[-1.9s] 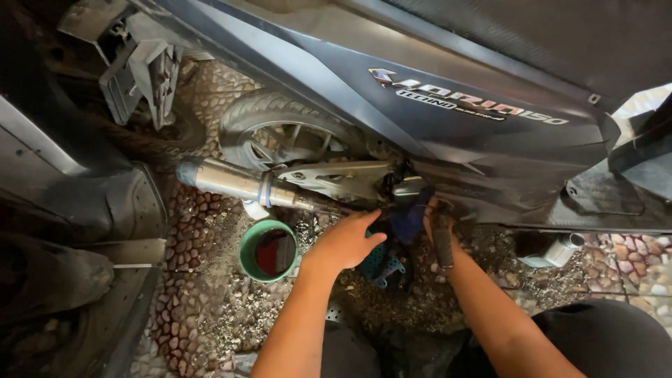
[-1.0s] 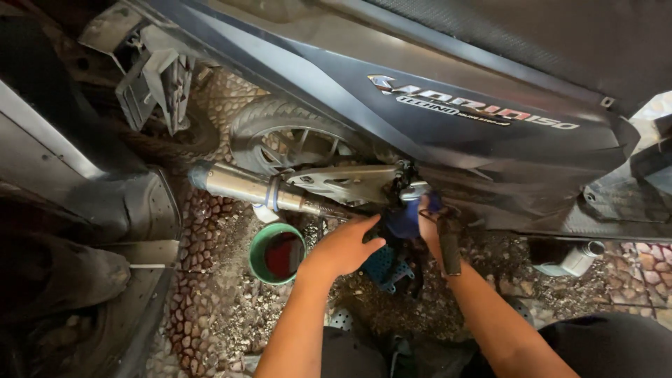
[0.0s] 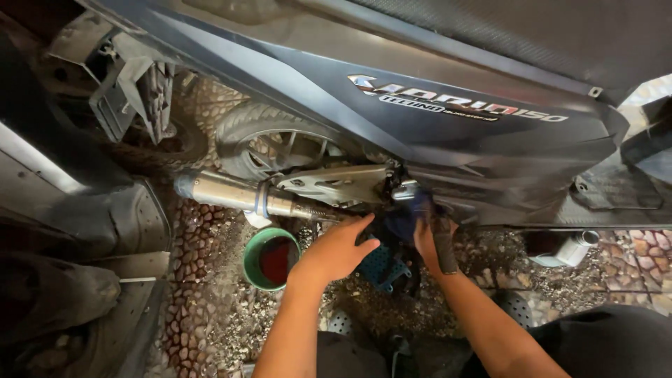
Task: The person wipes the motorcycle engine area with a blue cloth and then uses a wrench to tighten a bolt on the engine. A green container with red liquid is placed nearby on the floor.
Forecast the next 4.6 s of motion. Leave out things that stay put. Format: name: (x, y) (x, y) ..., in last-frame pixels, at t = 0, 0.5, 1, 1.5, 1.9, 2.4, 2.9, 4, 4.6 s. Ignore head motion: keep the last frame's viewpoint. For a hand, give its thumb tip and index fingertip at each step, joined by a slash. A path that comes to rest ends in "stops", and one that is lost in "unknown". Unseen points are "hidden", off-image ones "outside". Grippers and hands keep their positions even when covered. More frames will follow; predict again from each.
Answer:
blue cloth: (406, 218) (394, 210) (393, 219) (394, 220) (397, 212) (403, 225) (407, 229) (402, 225) (413, 263)
left hand: (376, 243)/(370, 214) (373, 240)/(366, 209) (371, 241)/(365, 212) (371, 241)/(364, 211) (371, 240)/(365, 209) (360, 237)/(352, 207) (368, 238)/(362, 209) (377, 241)/(371, 214) (365, 237)/(358, 209)
right hand: (419, 218)/(427, 207) (405, 220)/(410, 198) (402, 211)/(405, 193) (407, 213)/(410, 196) (406, 210)/(408, 190) (423, 205)/(430, 207) (424, 211)/(430, 211) (428, 203)/(433, 202) (454, 260)/(466, 254)

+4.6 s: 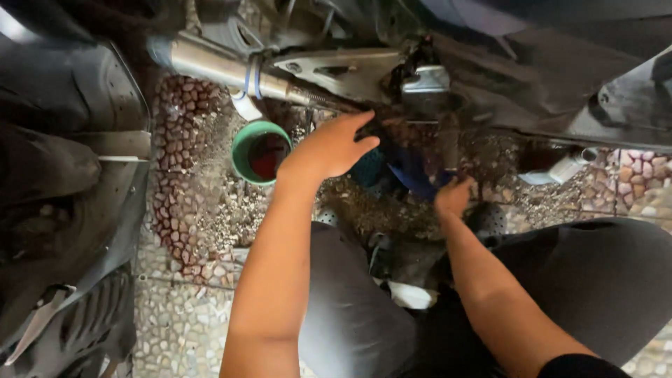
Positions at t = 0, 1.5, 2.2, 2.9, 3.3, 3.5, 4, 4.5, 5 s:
blue cloth: (418, 176) (479, 151) stops
silver wrench: hidden hidden hidden hidden hidden hidden (408, 119) (407, 102) hidden
left hand: (376, 141)/(369, 110) (377, 141)/(373, 112) (378, 144)/(374, 116) (377, 143)/(373, 116) (376, 145)/(373, 116) (373, 141)/(369, 112) (385, 113)/(383, 97) (404, 77)/(404, 66) (413, 75)/(410, 69)
right hand: (452, 181)/(464, 176) (411, 214)/(418, 214) (415, 196)/(419, 187) (398, 207)/(401, 187) (420, 196)/(412, 180) (419, 195)/(413, 186) (431, 132)/(422, 125) (411, 128)/(410, 123) (373, 110)/(365, 116)

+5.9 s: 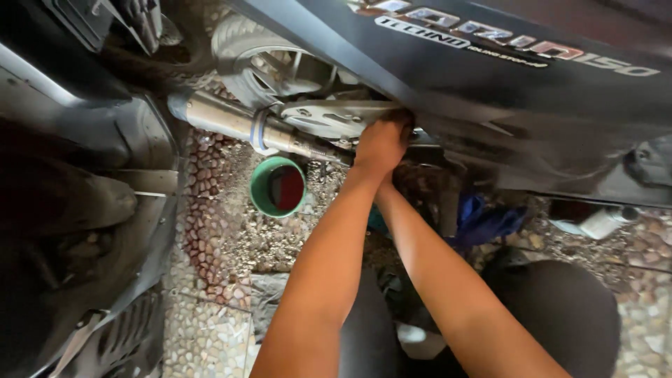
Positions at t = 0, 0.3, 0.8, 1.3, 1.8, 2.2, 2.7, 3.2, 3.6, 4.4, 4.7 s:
silver wrench: hidden hidden hidden hidden hidden hidden hidden (398, 132) (396, 130) (406, 141) (410, 143)
left hand: (407, 130)/(408, 121) (399, 138)/(393, 128) (393, 138)/(391, 119) (400, 133)/(396, 113) (394, 130)/(400, 106) (392, 131)/(402, 107) (392, 132)/(405, 116) (385, 139)/(392, 121) (385, 142)/(390, 134) (418, 134)/(415, 122) (419, 135)/(415, 127)
right hand: (365, 145)/(365, 142) (368, 145)/(361, 139) (358, 130)/(368, 126) (358, 136)/(356, 124) (363, 132)/(360, 122) (363, 136)/(363, 127) (371, 151)/(376, 138) (365, 155)/(362, 150) (378, 150)/(371, 153) (389, 151)/(389, 145) (395, 149)/(385, 149)

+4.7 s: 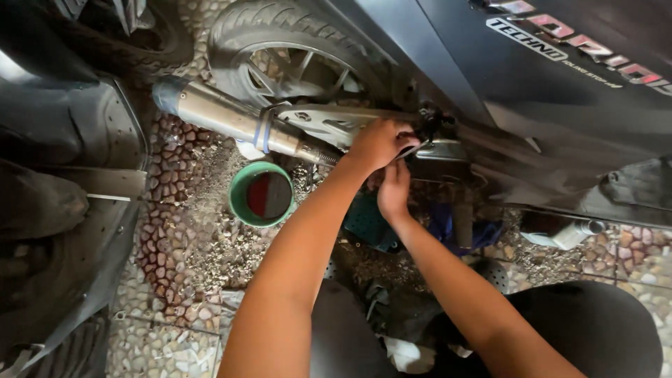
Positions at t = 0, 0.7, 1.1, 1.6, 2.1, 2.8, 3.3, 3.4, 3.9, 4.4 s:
silver wrench: (406, 150) hidden hidden (403, 135) (445, 138) hidden hidden hidden (393, 129) (395, 130)
left hand: (417, 143)/(411, 135) (376, 134)/(381, 125) (375, 132)/(376, 128) (393, 123)/(395, 117) (426, 165)/(434, 143) (364, 127)/(373, 118) (372, 129)/(384, 117) (372, 131)/(383, 119) (368, 142)/(381, 126) (369, 137)/(384, 125)
right hand: (391, 155)/(380, 155) (423, 125)/(420, 127) (443, 78)/(442, 74) (408, 157)/(399, 160) (431, 151)/(429, 145) (381, 189)/(388, 182) (470, 204)/(475, 198) (485, 204)/(463, 203) (423, 171)/(459, 165) (426, 141)/(448, 136)

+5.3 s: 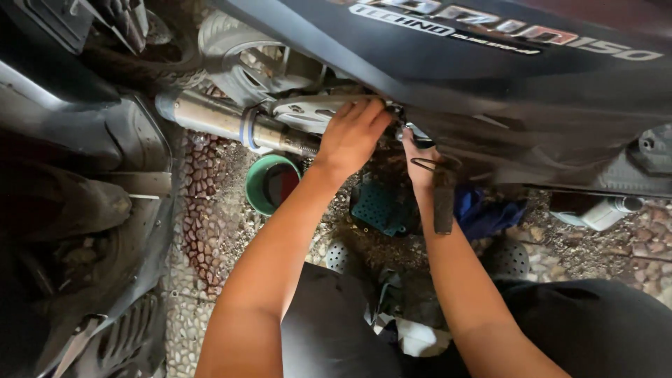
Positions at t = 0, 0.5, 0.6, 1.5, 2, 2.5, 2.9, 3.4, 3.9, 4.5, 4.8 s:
left hand: (376, 132)/(387, 116) (368, 128)/(386, 115) (367, 128)/(382, 116) (369, 121)/(371, 114) (368, 138)/(379, 136) (365, 129)/(373, 121) (350, 130)/(366, 115) (383, 121)/(391, 105) (360, 122)/(377, 95) (363, 112)/(369, 104) (373, 144)/(375, 143)
right hand: (407, 130)/(419, 129) (407, 129)/(423, 124) (410, 131)/(426, 124) (415, 127)/(426, 141) (415, 124)/(431, 136) (412, 127)/(430, 137) (411, 128)/(434, 120) (418, 124)/(429, 132) (420, 122)/(432, 139) (419, 127)/(431, 142) (417, 126)/(432, 144)

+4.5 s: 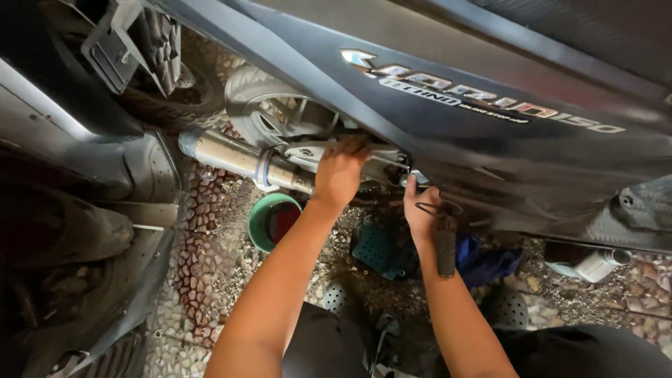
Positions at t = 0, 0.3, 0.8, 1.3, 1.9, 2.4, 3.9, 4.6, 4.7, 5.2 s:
silver wrench: (386, 162) (392, 178) (384, 170) (399, 164) (395, 162) (396, 177) (397, 164) (393, 178) (392, 182) (387, 174)
left hand: (363, 160)/(368, 154) (371, 189)/(372, 188) (359, 178)/(368, 171) (381, 173)/(391, 158) (372, 169)/(386, 153) (381, 191)/(390, 181) (384, 165)/(387, 155) (381, 188)/(386, 183) (381, 195)/(385, 190) (367, 181)/(379, 175)
right hand: (412, 176)/(423, 190) (410, 176)/(424, 192) (411, 174)/(429, 176) (415, 172)/(431, 185) (415, 173)/(427, 183) (411, 172)/(427, 180) (412, 173)/(420, 184) (408, 172)/(423, 185) (407, 172)/(422, 185) (407, 172)/(420, 173)

